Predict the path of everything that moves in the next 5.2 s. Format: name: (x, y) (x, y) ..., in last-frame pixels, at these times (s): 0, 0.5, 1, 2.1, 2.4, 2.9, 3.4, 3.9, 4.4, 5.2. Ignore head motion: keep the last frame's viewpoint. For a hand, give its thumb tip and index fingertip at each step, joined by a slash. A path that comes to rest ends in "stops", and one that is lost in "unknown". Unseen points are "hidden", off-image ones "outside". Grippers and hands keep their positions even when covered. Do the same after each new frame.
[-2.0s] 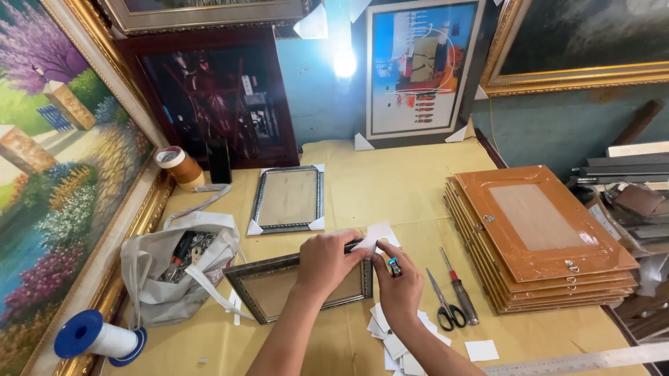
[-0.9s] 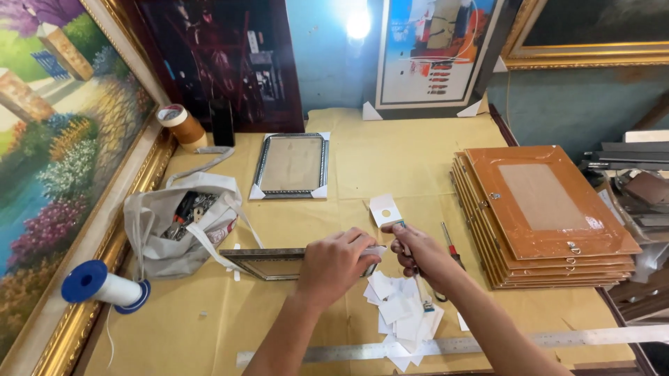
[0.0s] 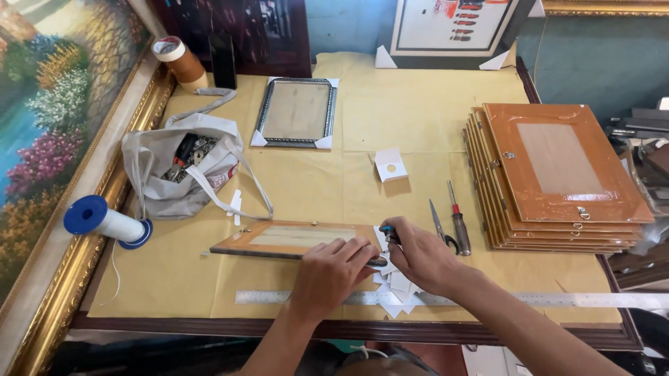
dark picture frame with orange-brown back: (296, 240) (296, 239) (295, 238) (301, 210) (297, 204) (288, 221) (286, 242) (286, 241) (284, 239) (276, 238)
small metal stapler with blue tips: (391, 235) (418, 243) (420, 244) (393, 218) (392, 202) (408, 220) (380, 245) (399, 248) (398, 242) (364, 252)
white paper corner piece: (377, 260) (377, 258) (377, 257) (368, 208) (371, 195) (372, 231) (372, 261) (374, 265) (371, 257) (362, 267)
left hand: (373, 266)/(371, 252) (374, 263)/(371, 247) (375, 260)/(379, 235) (372, 204)/(368, 194) (374, 193)/(371, 187) (371, 233)/(370, 221) (365, 268)/(364, 255) (367, 272)/(361, 253) (367, 263)/(365, 232) (360, 272)/(353, 257)
right hand: (393, 244)/(389, 230) (381, 264)/(372, 238) (374, 260)/(385, 252) (380, 211)/(379, 195) (378, 201)/(379, 186) (394, 207)/(386, 189) (376, 269)/(369, 239) (367, 269)/(351, 245) (365, 263)/(370, 252) (357, 276)/(353, 251)

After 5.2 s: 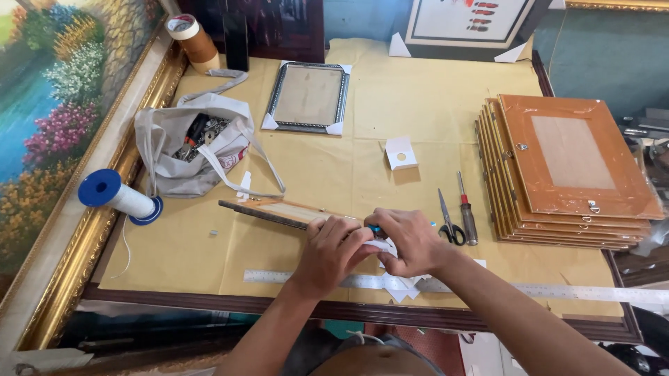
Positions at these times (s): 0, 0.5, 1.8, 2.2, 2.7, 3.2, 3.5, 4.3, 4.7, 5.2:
dark picture frame with orange-brown back: (296, 214) (297, 210) (326, 147) (322, 166) (322, 168) (316, 168) (319, 160) (320, 149) (320, 153) (315, 167)
small metal stapler with blue tips: (380, 232) (396, 225) (442, 171) (425, 239) (432, 220) (428, 170) (428, 158) (421, 153) (412, 158) (418, 181)
white paper corner piece: (379, 245) (376, 241) (407, 163) hidden hidden hidden hidden hidden hidden hidden
white paper corner piece: hidden hidden hidden (383, 231) (414, 191) (395, 156) (390, 147) (392, 124) (390, 129) (395, 153)
left hand: (377, 250)/(370, 236) (377, 247)/(372, 218) (321, 121)/(290, 127) (361, 155)/(341, 140) (361, 170)/(342, 142) (383, 174)/(389, 137) (393, 154)/(396, 133) (395, 129)/(379, 126) (392, 131)/(371, 136) (395, 156)/(396, 150)
right hand: (374, 255)/(369, 231) (376, 249)/(366, 231) (423, 170)/(428, 161) (386, 245)/(396, 226) (413, 197)/(417, 201) (404, 165)/(407, 152) (397, 156)/(414, 143) (400, 139)/(406, 130) (390, 146)/(400, 132) (393, 168)/(398, 166)

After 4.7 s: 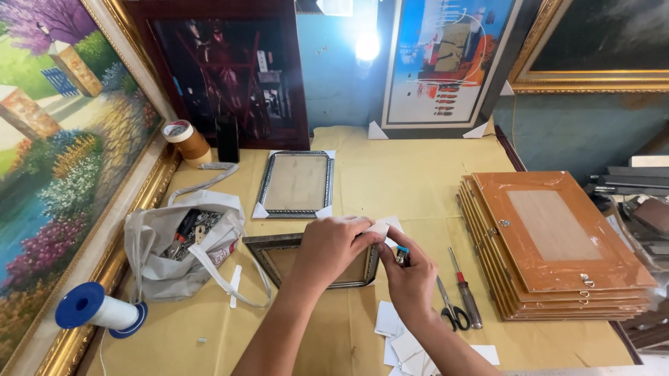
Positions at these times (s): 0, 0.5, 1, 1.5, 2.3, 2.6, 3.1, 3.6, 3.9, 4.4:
dark picture frame with orange-brown back: (311, 261) (307, 279) (316, 307) (320, 318) (315, 325) (296, 316) (318, 292) (320, 267) (308, 270) (293, 292)
small metal stapler with blue tips: (402, 256) (412, 280) (435, 309) (430, 322) (428, 320) (415, 303) (399, 293) (399, 249) (418, 267) (391, 277)
white paper corner piece: hidden hidden (377, 288) (378, 289) (376, 305) hidden hidden hidden hidden hidden
white paper corner piece: (377, 230) (386, 255) (395, 316) (392, 348) (393, 344) (373, 315) (380, 282) (384, 247) (378, 257) (372, 301)
left hand: (380, 235)/(361, 239) (386, 263)/(386, 255) (394, 327)/(385, 312) (393, 354)/(383, 332) (391, 351)/(386, 337) (380, 319)/(376, 312) (388, 280)/(378, 273) (387, 246)/(382, 240) (380, 260)/(375, 249) (374, 306)/(367, 292)
right hand: (380, 246)/(388, 230) (385, 267)/(390, 265) (418, 280)/(429, 294) (399, 344)/(382, 312) (393, 341)/(383, 325) (393, 310)/(396, 290) (388, 285)/(382, 271) (385, 251)/(385, 237) (385, 266)/(384, 240) (384, 304)/(379, 270)

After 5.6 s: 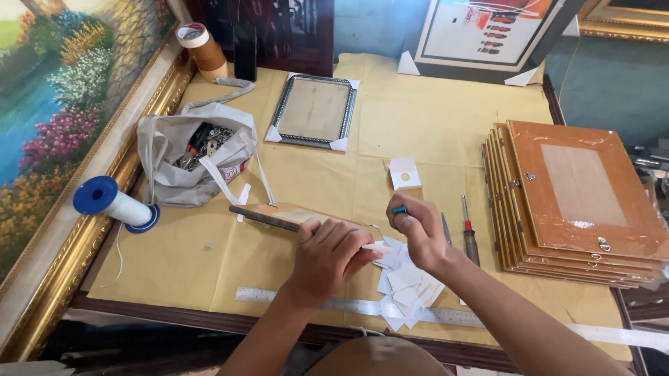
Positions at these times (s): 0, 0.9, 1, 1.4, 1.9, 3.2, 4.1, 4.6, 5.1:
dark picture frame with orange-brown back: (299, 220) (300, 218) (300, 218) (300, 215) (300, 215) (310, 212) stops
small metal stapler with blue tips: (401, 214) (380, 235) (380, 236) (382, 230) (382, 232) (335, 232) (326, 229) (342, 230) (315, 240)
white paper corner piece: (376, 248) (381, 251) (381, 251) (381, 245) (382, 247) (356, 265) stops
left hand: (379, 257)/(370, 241) (377, 259)/(371, 241) (375, 258)/(369, 242) (375, 252)/(370, 238) (376, 254)/(368, 238) (356, 247)/(346, 242) (327, 244)/(318, 245) (344, 249)/(335, 249) (326, 242)/(313, 235)
right hand: (400, 216)/(394, 226) (374, 255)/(366, 230) (375, 256)/(365, 233) (383, 251)/(371, 231) (376, 258)/(369, 226) (342, 234)/(338, 224) (332, 234)/(334, 231) (355, 230)/(368, 221) (344, 215)/(347, 211)

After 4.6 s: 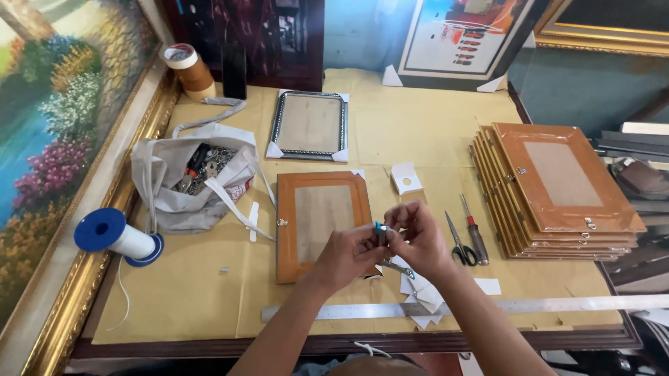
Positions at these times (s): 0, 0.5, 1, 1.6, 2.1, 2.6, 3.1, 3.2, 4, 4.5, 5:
small metal stapler with blue tips: (382, 233) (357, 246) (330, 263) (264, 292) (146, 344) (176, 304) (310, 252) (332, 248) (388, 223) (377, 225) (381, 226)
left hand: (390, 250)/(381, 251) (371, 245)/(357, 240) (342, 262)/(333, 263) (273, 291)/(266, 289) (151, 345)/(142, 340) (180, 308)/(171, 302) (317, 258)/(314, 248) (338, 252)/(337, 242) (400, 227)/(399, 219) (385, 228)/(386, 222) (391, 231)/(392, 225)
right hand: (390, 232)/(403, 222) (376, 219)/(380, 214) (329, 237)/(329, 225) (281, 252)/(275, 250) (208, 279)/(214, 271) (210, 273)/(214, 261) (332, 247)/(323, 235) (354, 247)/(345, 233) (409, 224)/(406, 221) (401, 223)/(397, 221) (400, 225)/(386, 207)

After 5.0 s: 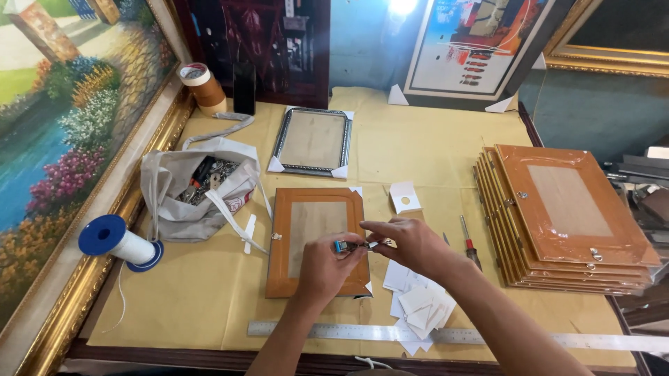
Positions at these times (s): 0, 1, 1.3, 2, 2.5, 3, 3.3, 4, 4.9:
dark picture frame with orange-brown back: (318, 239) (318, 239) (318, 239) (318, 239) (314, 239) (298, 230) (304, 218) (302, 215) (287, 233)
small metal stapler with blue tips: (355, 247) (344, 244) (346, 241) (375, 255) (403, 241) (392, 221) (404, 225) (399, 208) (382, 213)
white paper corner piece: (368, 287) (368, 287) (368, 287) (368, 287) (365, 288) (372, 229) (374, 206) (375, 190) (374, 236)
left hand: (365, 252)/(365, 246) (356, 248)/(354, 241) (350, 244)/(349, 241) (368, 231)/(363, 217) (332, 295)/(352, 271) (340, 229)/(347, 224) (342, 202)/(348, 202) (368, 197)/(368, 191) (371, 237)/(367, 232)
right hand: (376, 246)/(363, 227) (378, 251)/(372, 238) (382, 248)/(380, 228) (372, 245)/(370, 260) (390, 244)/(390, 228) (392, 218)/(403, 189) (380, 214)/(384, 196) (374, 200)/(380, 202) (386, 225)/(363, 202)

